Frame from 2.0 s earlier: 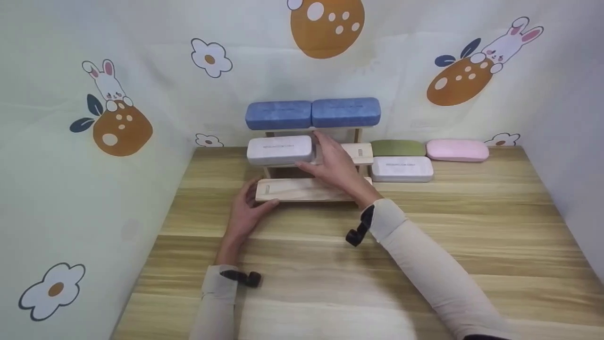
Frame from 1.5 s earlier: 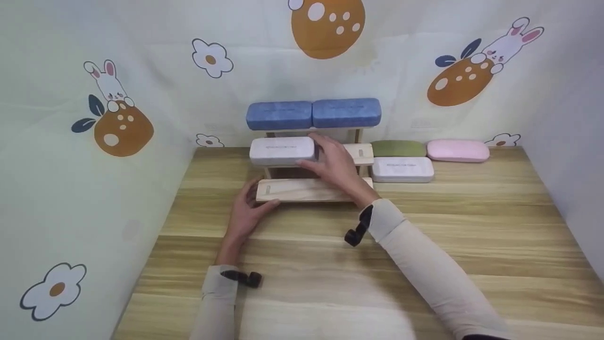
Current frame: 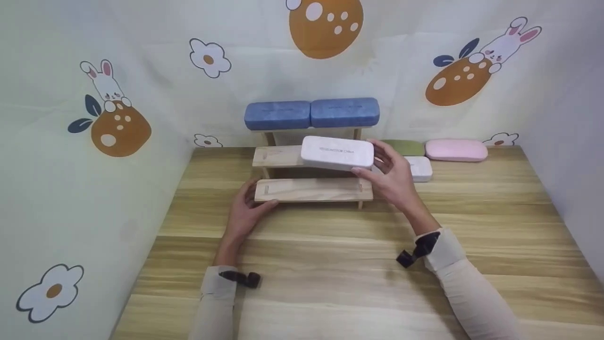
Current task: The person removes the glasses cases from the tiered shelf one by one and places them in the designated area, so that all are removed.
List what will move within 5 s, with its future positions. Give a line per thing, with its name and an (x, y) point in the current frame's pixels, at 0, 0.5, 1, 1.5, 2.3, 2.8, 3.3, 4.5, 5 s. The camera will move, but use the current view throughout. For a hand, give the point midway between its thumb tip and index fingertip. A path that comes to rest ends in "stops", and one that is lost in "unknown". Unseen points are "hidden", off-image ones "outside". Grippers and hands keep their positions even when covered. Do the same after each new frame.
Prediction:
white glasses case: (337, 153) (356, 154) (399, 151) (433, 155) (464, 161) (473, 169) (474, 173) (468, 170) (467, 169)
right hand: (358, 158) (377, 159) (420, 158) (455, 163) (487, 168) (496, 172) (497, 175) (490, 171) (488, 171)

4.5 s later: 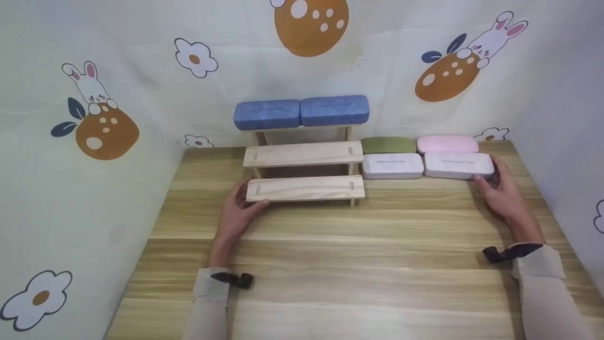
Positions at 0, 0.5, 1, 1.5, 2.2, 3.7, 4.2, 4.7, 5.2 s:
right hand: (480, 166) (479, 166) (480, 166) (479, 167) (464, 155) (376, 133) (367, 120) (362, 111) (355, 110)

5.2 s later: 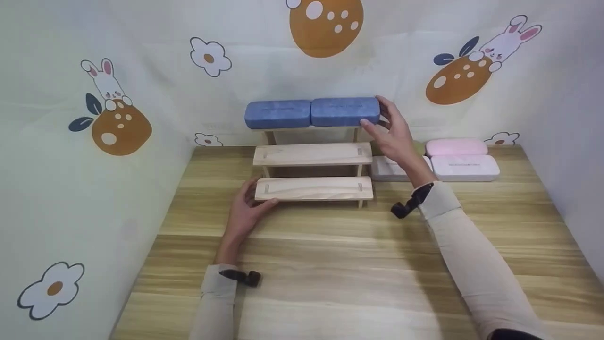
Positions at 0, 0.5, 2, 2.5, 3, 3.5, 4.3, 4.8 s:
blue glasses case: (345, 111) (348, 114) (383, 153) (395, 159) (411, 163) (412, 178) (408, 187) (408, 188)
right hand: (365, 112) (368, 118) (403, 157) (418, 163) (433, 171) (432, 182) (428, 189) (428, 191)

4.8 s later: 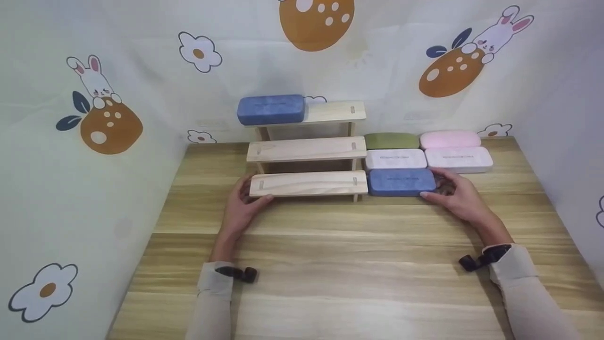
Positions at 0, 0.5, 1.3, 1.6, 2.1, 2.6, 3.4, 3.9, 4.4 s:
right hand: (422, 184) (420, 185) (423, 180) (421, 169) (387, 159) (345, 147) (309, 119) (298, 113) (292, 111)

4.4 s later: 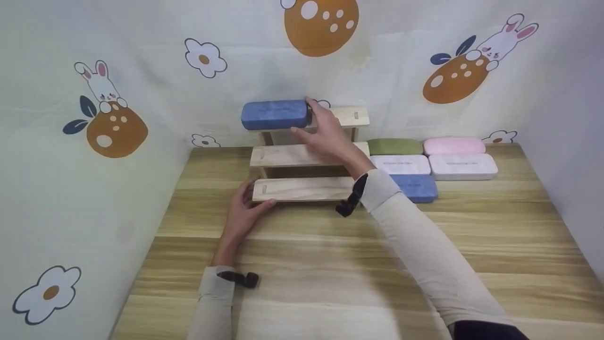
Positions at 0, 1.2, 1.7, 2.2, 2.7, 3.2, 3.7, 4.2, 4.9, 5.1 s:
blue glasses case: (275, 114) (283, 117) (294, 130) (323, 145) (345, 156) (367, 158) (396, 158) (415, 161) (446, 166) (450, 167)
right hand: (296, 116) (297, 120) (315, 134) (343, 150) (366, 159) (389, 163) (418, 164) (438, 165) (468, 172) (472, 173)

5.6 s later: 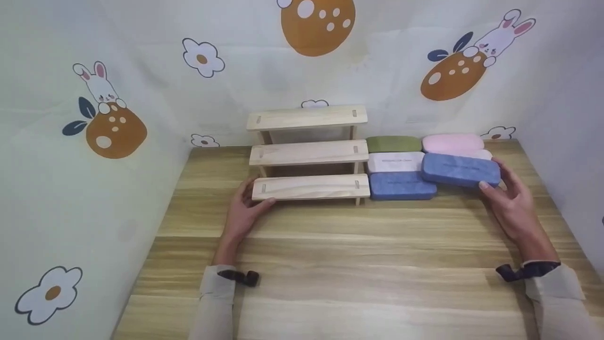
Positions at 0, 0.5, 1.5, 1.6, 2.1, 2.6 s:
blue glasses case: (461, 171) (469, 177) (473, 184) stops

